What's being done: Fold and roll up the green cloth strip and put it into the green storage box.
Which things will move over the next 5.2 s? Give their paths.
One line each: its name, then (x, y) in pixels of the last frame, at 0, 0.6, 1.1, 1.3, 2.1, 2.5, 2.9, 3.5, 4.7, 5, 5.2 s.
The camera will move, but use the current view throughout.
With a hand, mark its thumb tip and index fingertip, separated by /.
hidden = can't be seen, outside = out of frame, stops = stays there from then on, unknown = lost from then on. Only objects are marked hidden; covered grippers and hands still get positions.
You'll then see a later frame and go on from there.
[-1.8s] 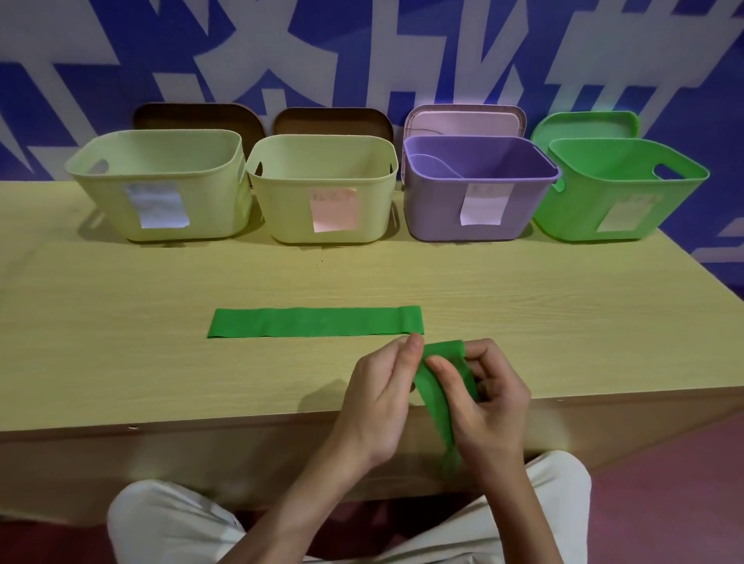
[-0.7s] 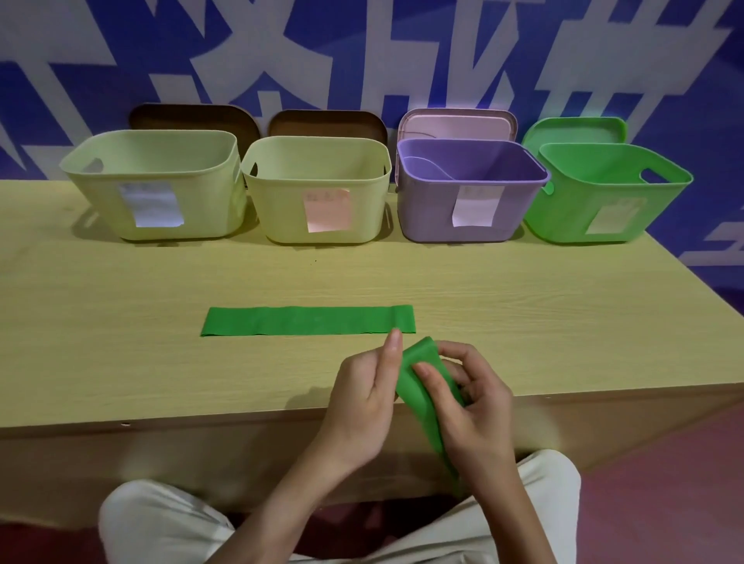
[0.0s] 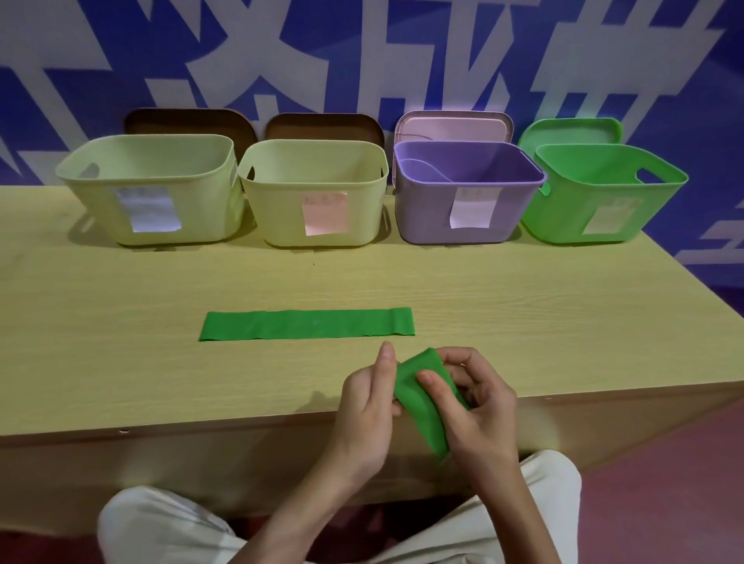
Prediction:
green cloth strip: (423, 391) (434, 387) (429, 379) (437, 387) (425, 383) (423, 385) (419, 381) (438, 390) (431, 370) (435, 378) (437, 375)
left hand: (390, 341)/(406, 389) (410, 337)/(432, 383) (403, 339)/(410, 379) (411, 334)/(416, 387) (401, 337)/(395, 384) (407, 341)/(420, 379) (393, 341)/(387, 390) (416, 347)/(436, 386) (407, 350)/(392, 398) (413, 349)/(402, 404) (418, 344)/(438, 384)
right hand: (417, 371)/(424, 358) (425, 365)/(426, 365) (427, 369)/(421, 338) (434, 372)/(433, 362) (424, 371)/(421, 359) (418, 372)/(415, 365) (416, 375)/(416, 333) (425, 379)/(429, 360) (440, 372)/(438, 331) (441, 378)/(440, 350) (442, 377)/(439, 350)

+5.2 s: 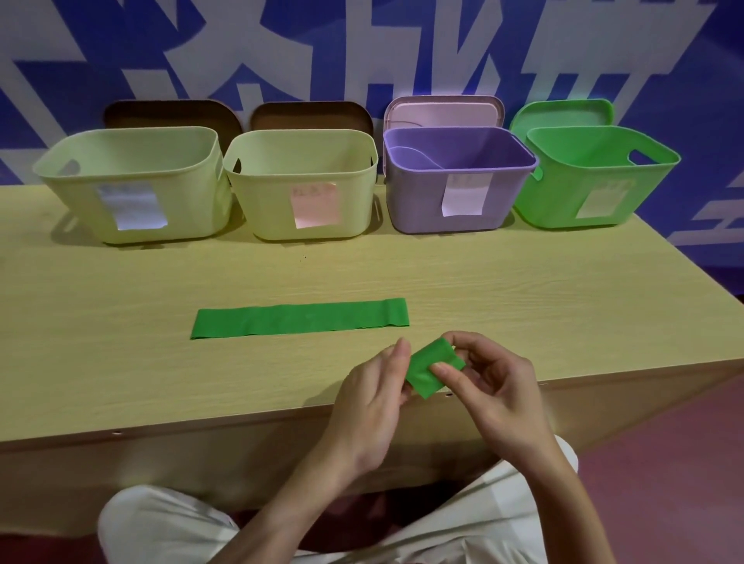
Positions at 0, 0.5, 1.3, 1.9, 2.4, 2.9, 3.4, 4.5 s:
green cloth strip: (431, 365) (429, 358) (423, 355) (403, 279) (416, 213) (507, 121) (592, 150) (572, 191)
left hand: (411, 335)/(433, 374) (408, 339)/(409, 384) (416, 344)/(434, 357) (396, 282)/(397, 273) (412, 218)/(410, 207) (502, 126)/(500, 120) (597, 148)/(578, 151) (587, 172)/(554, 179)
right hand: (437, 367)/(433, 341) (437, 367)/(438, 343) (433, 356)/(425, 337) (417, 285)/(415, 251) (455, 227)/(464, 209) (553, 169)/(568, 148) (597, 189)/(623, 158) (604, 194)/(626, 158)

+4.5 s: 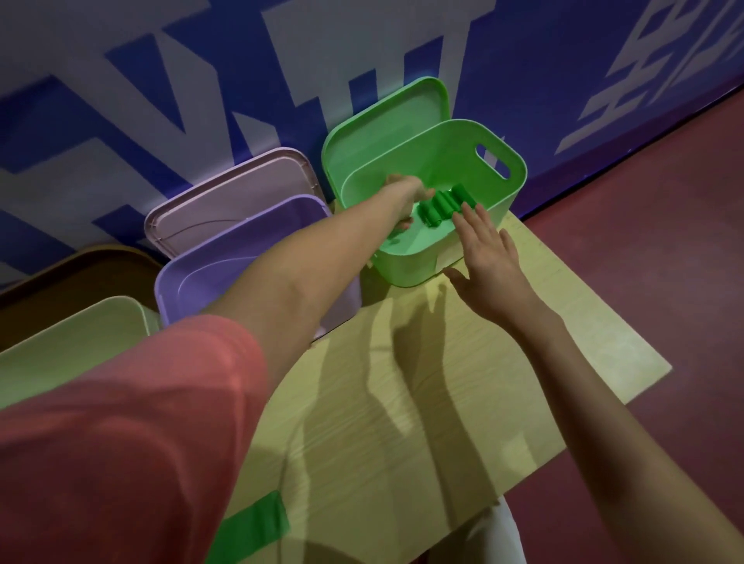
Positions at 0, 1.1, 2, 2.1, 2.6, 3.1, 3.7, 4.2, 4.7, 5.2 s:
green cloth strip: (242, 533) (242, 533) (207, 502) (204, 505) (208, 526) (207, 548) (208, 541) (229, 488) (267, 459) (258, 482)
left hand: (435, 190)/(405, 197) (125, 519)/(128, 518) outside outside outside outside outside outside outside outside
right hand: (450, 268)/(461, 209) (248, 480)/(253, 471) (269, 510)/(277, 491) (271, 518)/(270, 511) (269, 557)/(264, 543) outside outside (279, 467)/(282, 458) (233, 409)/(229, 388) outside

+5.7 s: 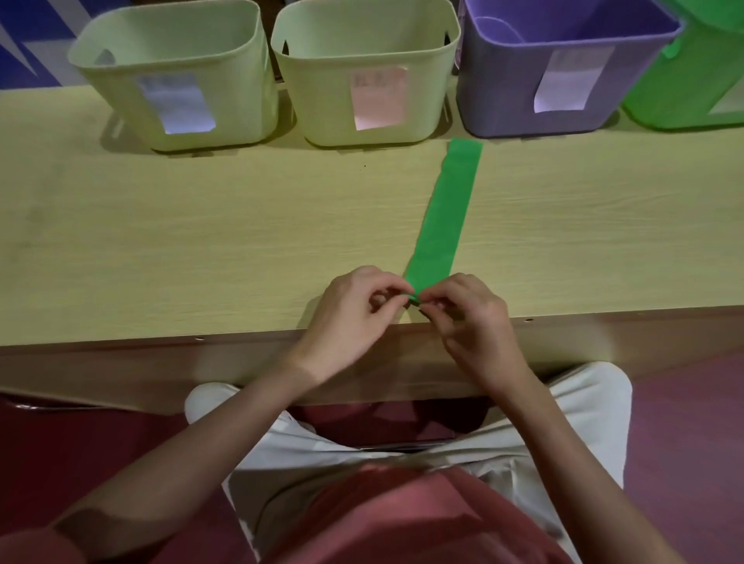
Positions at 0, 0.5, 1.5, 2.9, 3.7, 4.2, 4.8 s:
green cloth strip: (445, 219) (444, 224) (446, 222) (449, 216) (460, 226) (479, 212) (476, 245)
left hand: (404, 296)/(412, 290) (402, 300)/(404, 296) (397, 319)/(407, 279) (415, 287)/(413, 269) (439, 254)/(448, 259) (463, 161)/(471, 158) (452, 184)/(476, 190)
right hand: (425, 305)/(425, 298) (434, 310)/(435, 306) (436, 306)/(443, 280) (435, 286)/(439, 279) (474, 262)/(467, 258) (499, 174)/(504, 182) (491, 207)/(508, 191)

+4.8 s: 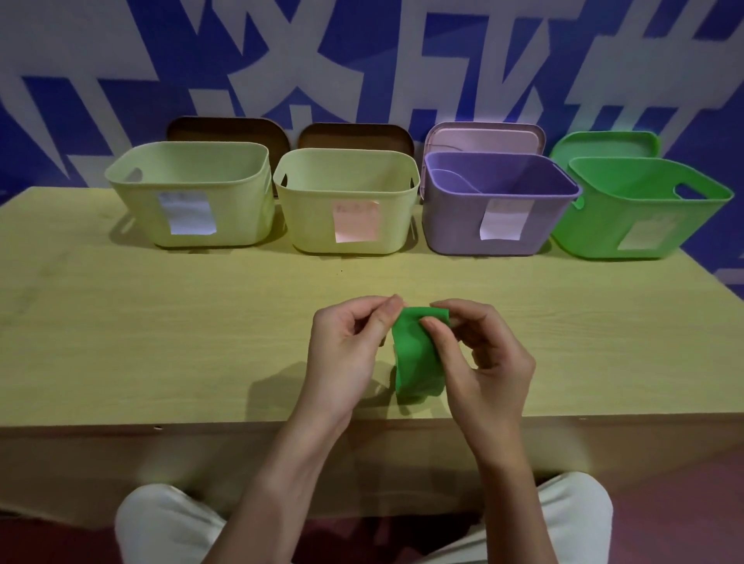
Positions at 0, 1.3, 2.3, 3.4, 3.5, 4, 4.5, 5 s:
green cloth strip: (417, 349) (422, 355) (417, 345) (410, 352) (411, 354) (416, 356) (401, 352) (389, 353)
left hand: (398, 298)/(417, 304) (412, 313)/(411, 332) (397, 299)/(401, 336) (385, 290)/(394, 332) (388, 288)/(398, 330) (396, 294)/(395, 335) (384, 285)/(389, 330) (370, 282)/(371, 324)
right hand: (428, 319)/(439, 308) (434, 326)/(436, 333) (429, 317)/(429, 314) (410, 313)/(415, 291) (416, 316)/(413, 307) (423, 307)/(415, 325) (405, 315)/(406, 321) (385, 316)/(389, 318)

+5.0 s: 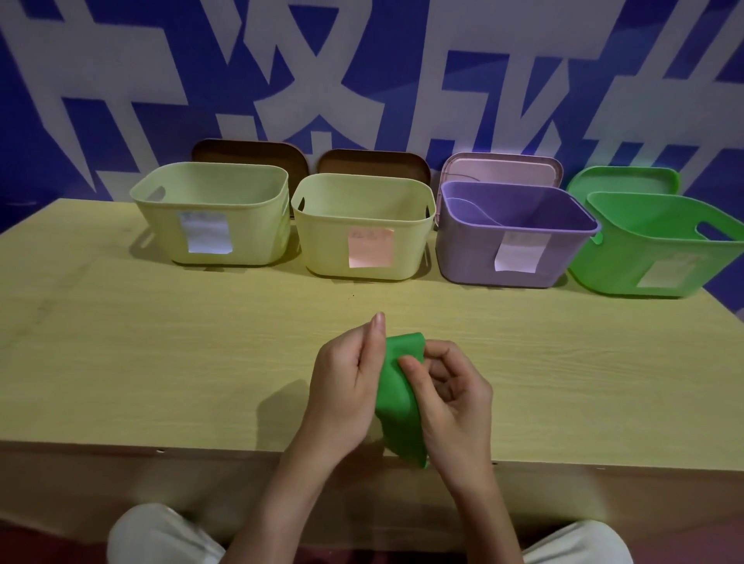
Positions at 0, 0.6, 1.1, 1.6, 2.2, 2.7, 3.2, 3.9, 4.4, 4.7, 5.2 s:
green cloth strip: (400, 393) (404, 399) (396, 401) (412, 397) (417, 407) (412, 398) (408, 395) (406, 394) (412, 392) (407, 394) (413, 392)
left hand: (384, 318)/(383, 362) (387, 317)/(387, 359) (374, 315)/(398, 351) (393, 336)/(395, 367) (394, 326)/(389, 375) (387, 335)/(394, 373) (381, 326)/(393, 373) (373, 320)/(383, 368) (390, 334)/(399, 376) (382, 329)/(410, 359) (389, 324)/(400, 368)
right hand: (397, 354)/(402, 356) (412, 353)/(421, 323) (404, 352)/(406, 328) (422, 348)/(420, 345) (413, 356)/(416, 358) (414, 353)/(407, 360) (405, 360)/(406, 354) (410, 356)/(409, 335) (415, 351)/(423, 369) (413, 361)/(415, 337) (423, 360)/(410, 350)

